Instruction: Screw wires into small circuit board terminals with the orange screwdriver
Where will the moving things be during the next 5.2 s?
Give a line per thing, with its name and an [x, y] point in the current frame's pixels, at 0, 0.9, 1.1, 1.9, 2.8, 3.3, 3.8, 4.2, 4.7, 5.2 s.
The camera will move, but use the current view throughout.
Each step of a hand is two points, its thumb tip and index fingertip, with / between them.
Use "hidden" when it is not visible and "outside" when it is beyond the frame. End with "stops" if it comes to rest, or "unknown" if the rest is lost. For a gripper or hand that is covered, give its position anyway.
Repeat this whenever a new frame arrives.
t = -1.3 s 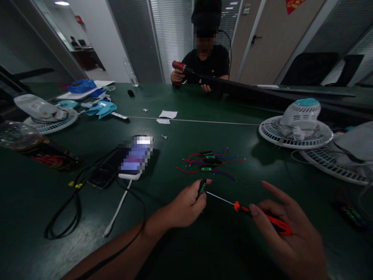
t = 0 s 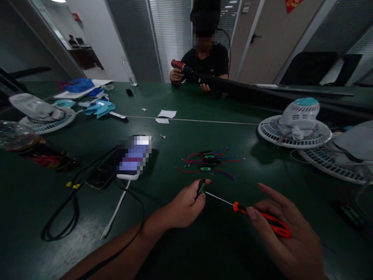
orange and black screwdriver: [248, 213] [247, 212] [248, 213] [248, 214] [248, 212] [248, 213] [249, 212] [248, 213] [248, 212] [245, 205]
right hand: [253, 207]/[256, 186] [256, 204]/[253, 188] [256, 205]/[253, 188] [253, 206]/[253, 187] [256, 205]/[256, 185] [259, 207]/[250, 189] [257, 204]/[256, 186] [256, 206]/[257, 186] [262, 206]/[254, 185] [255, 196]/[253, 178]

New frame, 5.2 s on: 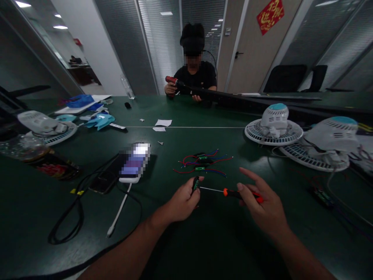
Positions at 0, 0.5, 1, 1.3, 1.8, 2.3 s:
right hand: [239, 185]/[238, 171] [238, 188]/[240, 169] [240, 191]/[234, 175] [240, 189]/[231, 177] [236, 197]/[231, 180] [236, 200]/[234, 181]

